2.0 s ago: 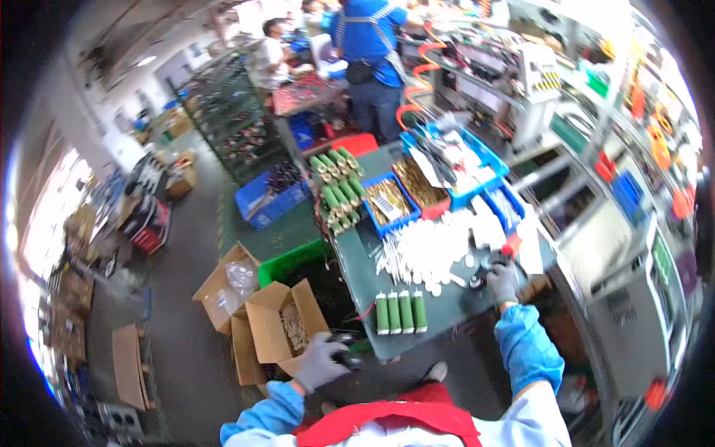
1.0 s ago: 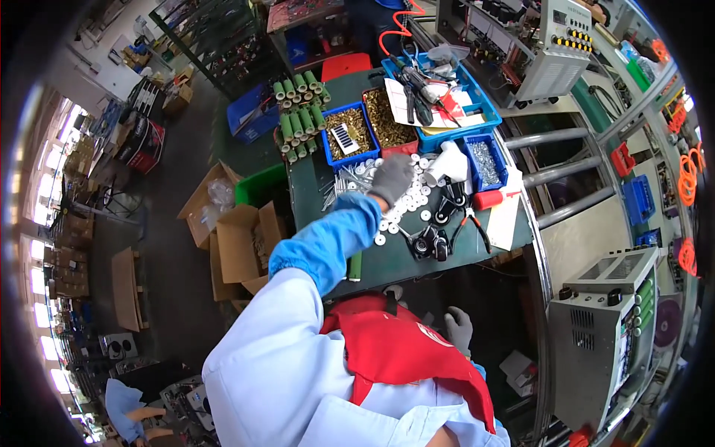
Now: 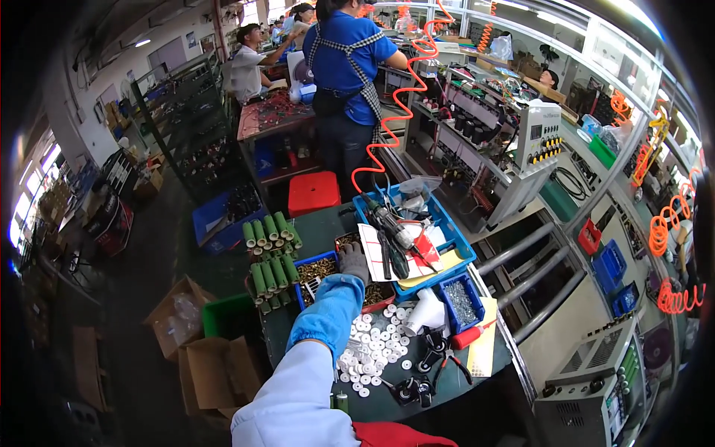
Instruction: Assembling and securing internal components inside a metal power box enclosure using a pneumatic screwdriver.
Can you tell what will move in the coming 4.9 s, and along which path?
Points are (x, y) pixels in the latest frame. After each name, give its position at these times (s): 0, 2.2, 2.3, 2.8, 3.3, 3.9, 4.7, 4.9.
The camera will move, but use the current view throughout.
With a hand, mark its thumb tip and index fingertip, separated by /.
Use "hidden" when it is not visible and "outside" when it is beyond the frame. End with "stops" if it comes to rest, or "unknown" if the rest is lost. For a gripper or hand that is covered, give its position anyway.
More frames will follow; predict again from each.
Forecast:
handful of brass screws: (351, 248) (462, 373) (497, 433) outside outside outside outside outside
left hand: (363, 263)/(358, 251) (449, 345)/(451, 350) (497, 413)/(501, 413) outside outside (382, 421)/(386, 425) (412, 440)/(413, 443) (417, 435)/(424, 433)

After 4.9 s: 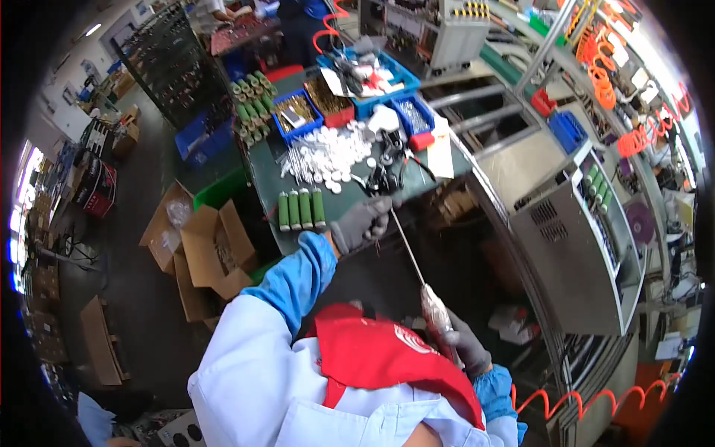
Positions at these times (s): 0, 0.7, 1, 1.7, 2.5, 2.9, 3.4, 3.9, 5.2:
pneumatic screwdriver: (437, 315) (467, 333) (473, 328) (467, 320) (447, 324) (442, 333) (489, 339) (526, 387) (572, 393)
black swivel caster wheel: (389, 155) (389, 155) (389, 155) (389, 155) (385, 152) (375, 160) (477, 203) (584, 304) (610, 334)
handful of brass screws: (375, 222) (373, 205) hidden hidden hidden hidden hidden hidden hidden
left hand: (388, 200)/(397, 206) (371, 184)/(378, 187) (378, 152)/(370, 153) (381, 159)/(366, 148) (378, 172)/(379, 158) (385, 157)/(381, 151) (467, 185)/(467, 194) (566, 297)/(560, 296) (604, 334)/(597, 330)
right hand: (452, 334)/(427, 304) (474, 354)/(463, 326) (480, 348)/(467, 324) (470, 337)/(458, 318) (456, 350)/(447, 329) (448, 347)/(437, 325) (485, 367)/(483, 329) (519, 408)/(523, 375) (572, 400)/(568, 389)

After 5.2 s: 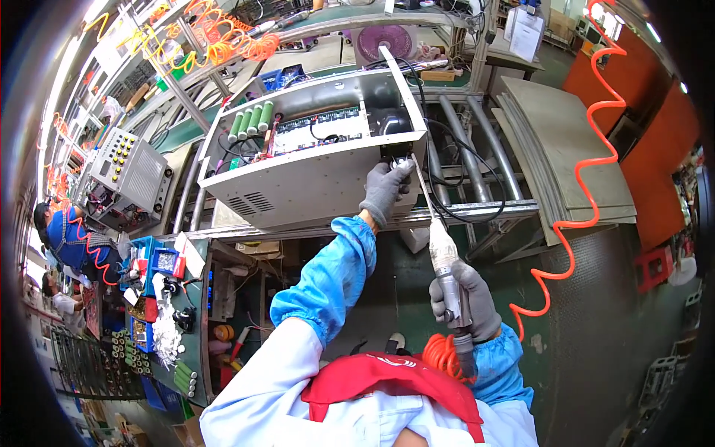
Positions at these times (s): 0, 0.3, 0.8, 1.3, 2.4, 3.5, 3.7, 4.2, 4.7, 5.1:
pneumatic screwdriver: (445, 259) (439, 258) (433, 275) (395, 332) (397, 315) (426, 309) (424, 285) (420, 266) (410, 262) (411, 258)
handful of brass screws: hidden hidden (384, 196) (312, 273) (284, 270) (351, 230) hidden hidden hidden hidden
left hand: (409, 163)/(403, 169) (408, 163)/(402, 169) (381, 176)/(385, 179) (307, 250)/(319, 255) (290, 250)/(301, 263) (356, 207)/(371, 209) (387, 230)/(400, 245) (417, 253)/(417, 266) (408, 256)/(412, 260) (408, 250)/(410, 259)
right hand: (451, 266)/(436, 262) (442, 267)/(430, 259) (428, 294)/(425, 273) (406, 355)/(395, 326) (428, 312)/(400, 324) (426, 338)/(419, 300) (415, 309)/(422, 275) (410, 287)/(415, 258) (400, 284)/(408, 255) (402, 278)/(404, 260)

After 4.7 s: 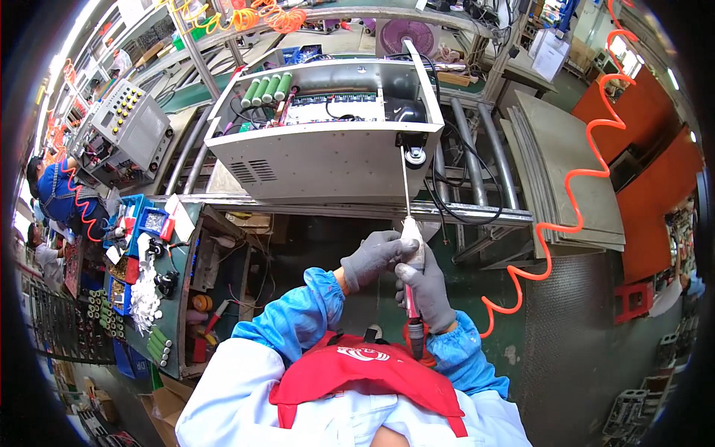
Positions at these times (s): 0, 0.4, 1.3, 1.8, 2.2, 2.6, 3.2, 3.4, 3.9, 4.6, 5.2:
pneumatic screwdriver: (412, 248) (415, 244) (400, 321) (393, 329) (406, 314) (440, 271) (442, 249) (440, 248) (439, 250) (446, 254) (443, 247)
handful of brass screws: hidden hidden (314, 242) (307, 239) (322, 217) hidden hidden hidden hidden hidden hidden
left hand: (412, 242)/(413, 248) (414, 235)/(412, 246) (312, 214)/(323, 224) (306, 211)/(318, 219) (325, 196)/(337, 201) (433, 241)/(433, 255) (446, 235)/(438, 248) (445, 234)/(440, 247) (443, 236)/(438, 248) (432, 312)/(430, 319) (442, 302)/(442, 304)
right hand: (401, 269)/(410, 242) (405, 262)/(407, 245) (400, 354)/(396, 310) (390, 361)/(391, 312) (431, 332)/(394, 314) (432, 290)/(436, 260) (443, 264)/(434, 251) (439, 263)/(430, 252) (434, 264)/(429, 252) (460, 249)/(446, 268) (450, 243)/(436, 258)

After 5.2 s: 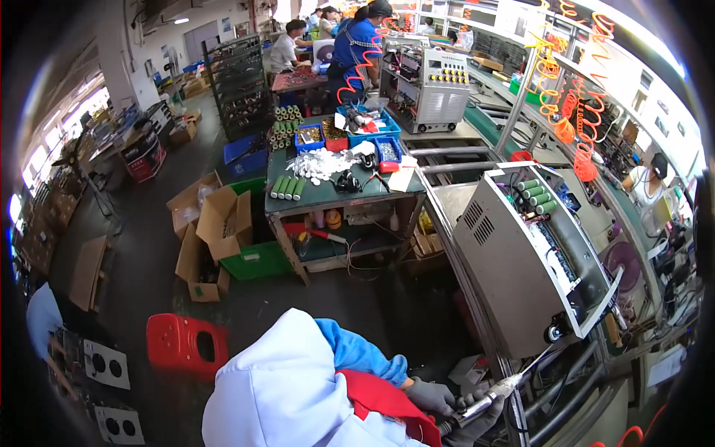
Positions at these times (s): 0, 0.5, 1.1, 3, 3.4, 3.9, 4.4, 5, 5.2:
pneumatic screwdriver: (497, 393) (493, 392) (502, 379) (415, 415) (424, 416) (434, 416) (475, 377) (482, 371) (481, 370)
handful of brass screws: hidden hidden hidden (460, 326) (460, 327) (479, 324) hidden hidden hidden
left hand: (449, 416)/(445, 419) (453, 413)/(450, 419) (453, 423)/(439, 429) (475, 315)/(482, 319) (479, 317)/(483, 322) (490, 314)/(495, 318) (490, 355)/(477, 370) (483, 370)/(475, 377) (482, 369)/(473, 377)
right hand: (504, 395)/(487, 392) (503, 395)/(485, 393) (500, 383)/(489, 382) (392, 425)/(421, 408) unknown

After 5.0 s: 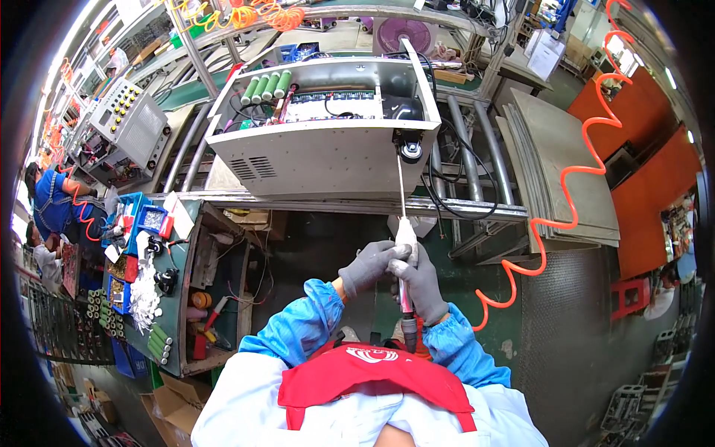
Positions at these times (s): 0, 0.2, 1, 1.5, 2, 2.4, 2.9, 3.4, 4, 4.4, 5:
right hand: (395, 264)/(399, 248) (394, 263)/(399, 246) (390, 264)/(403, 242) (385, 265)/(401, 241) (396, 243)/(392, 247) (389, 251)/(392, 246) (391, 250)/(395, 244) (390, 250)/(394, 245) (390, 264)/(397, 246) (390, 260)/(397, 241) (384, 256)/(401, 232)

